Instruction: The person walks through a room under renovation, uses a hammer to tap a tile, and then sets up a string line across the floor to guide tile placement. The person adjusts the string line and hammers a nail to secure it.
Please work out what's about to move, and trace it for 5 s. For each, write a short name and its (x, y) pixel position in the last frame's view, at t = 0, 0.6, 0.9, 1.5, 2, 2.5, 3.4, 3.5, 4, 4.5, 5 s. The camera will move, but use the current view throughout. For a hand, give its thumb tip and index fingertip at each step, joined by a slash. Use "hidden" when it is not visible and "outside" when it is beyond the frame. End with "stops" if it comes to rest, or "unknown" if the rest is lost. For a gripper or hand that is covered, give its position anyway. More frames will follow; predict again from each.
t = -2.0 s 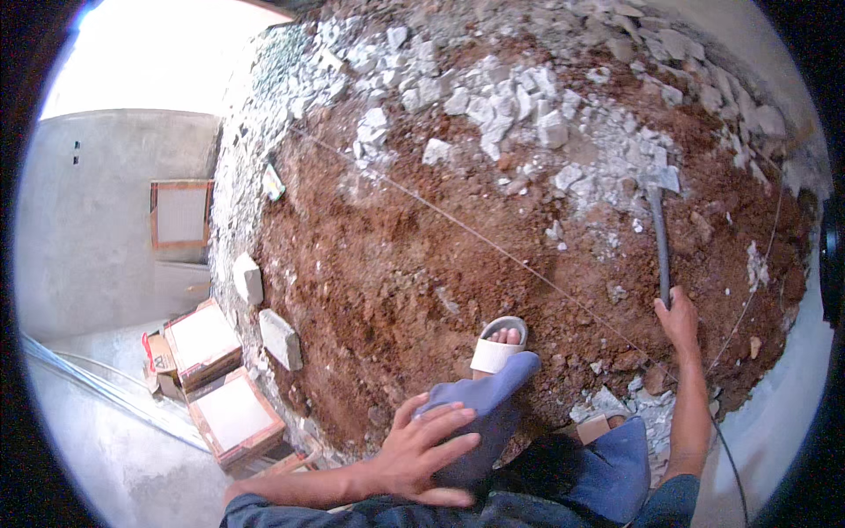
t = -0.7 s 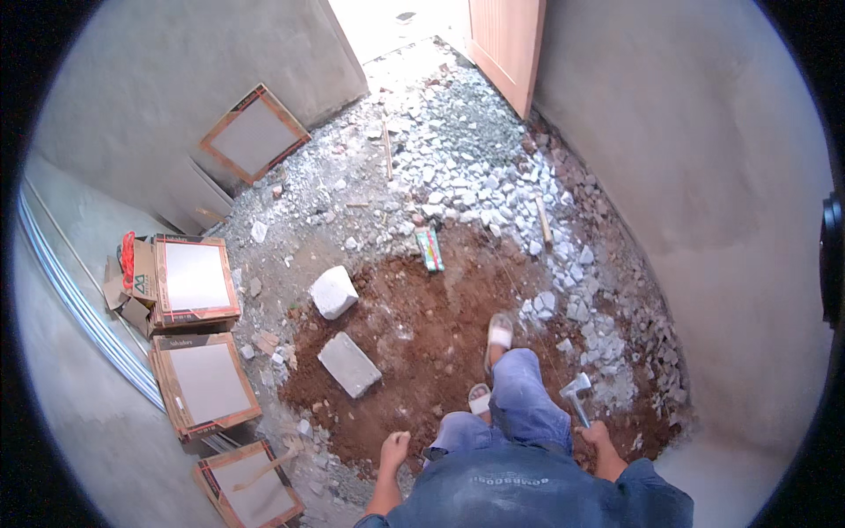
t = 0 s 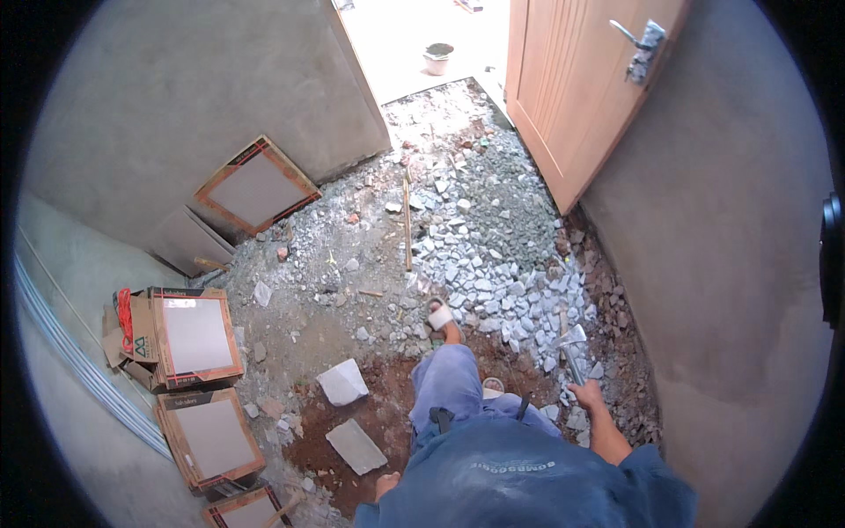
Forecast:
hatchet-style hammer with grey handle: (573, 359) (558, 318) (556, 211) (505, 86) (483, 92) (479, 117) (479, 119) (480, 120) (482, 121) stops
thin string line: (573, 514) (573, 514) (573, 514) (573, 514) (573, 514) (573, 514) (381, 86) (380, 87) (382, 86) (389, 100) (388, 101)
left hand: (395, 471)/(394, 480) (326, 208)/(324, 214) (362, 239)/(359, 250) (396, 121)/(395, 128) (399, 98)/(396, 104) (400, 116)/(389, 120) (396, 122)/(393, 126) (394, 124)/(392, 127) (395, 119)/(393, 124) (388, 112)/(386, 110) (386, 109)/(389, 103)
right hand: (569, 389)/(579, 393) (551, 338)/(564, 344) (551, 226)/(564, 234) (507, 90)/(514, 95) (485, 94)/(491, 96) (482, 120)/(486, 121) stops

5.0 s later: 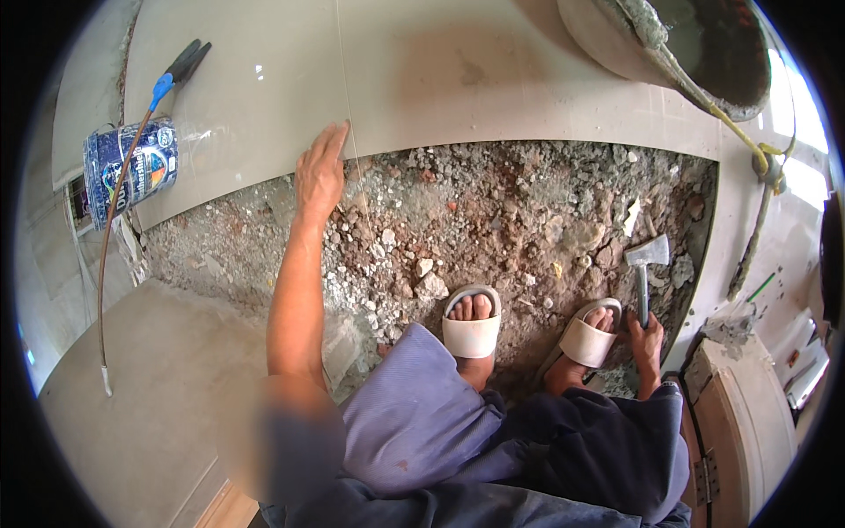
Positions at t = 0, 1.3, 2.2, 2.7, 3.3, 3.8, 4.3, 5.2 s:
thin string line: (347, 99) (351, 107) (348, 94) (344, 91) (327, 30) (323, 38) (326, 73) (335, 78)
left hand: (335, 157)/(344, 124) (339, 153)/(352, 124) (375, 173)/(353, 143) (378, 173)/(352, 143) (361, 169)/(336, 140) stops
right hand: (633, 315)/(636, 320) (634, 313)/(639, 318) (633, 312)/(637, 317) (632, 312)/(635, 319) (623, 315)/(630, 319) (623, 320)/(631, 320) (706, 223)/(724, 206) (701, 181)/(729, 148)

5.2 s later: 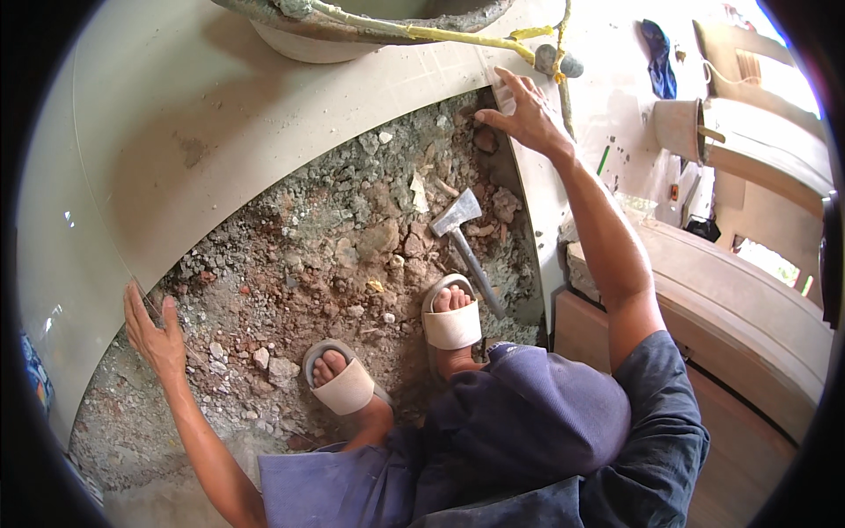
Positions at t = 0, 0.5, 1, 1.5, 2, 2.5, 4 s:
thin string line: (100, 222) (100, 216) hidden hidden hidden hidden (87, 164)

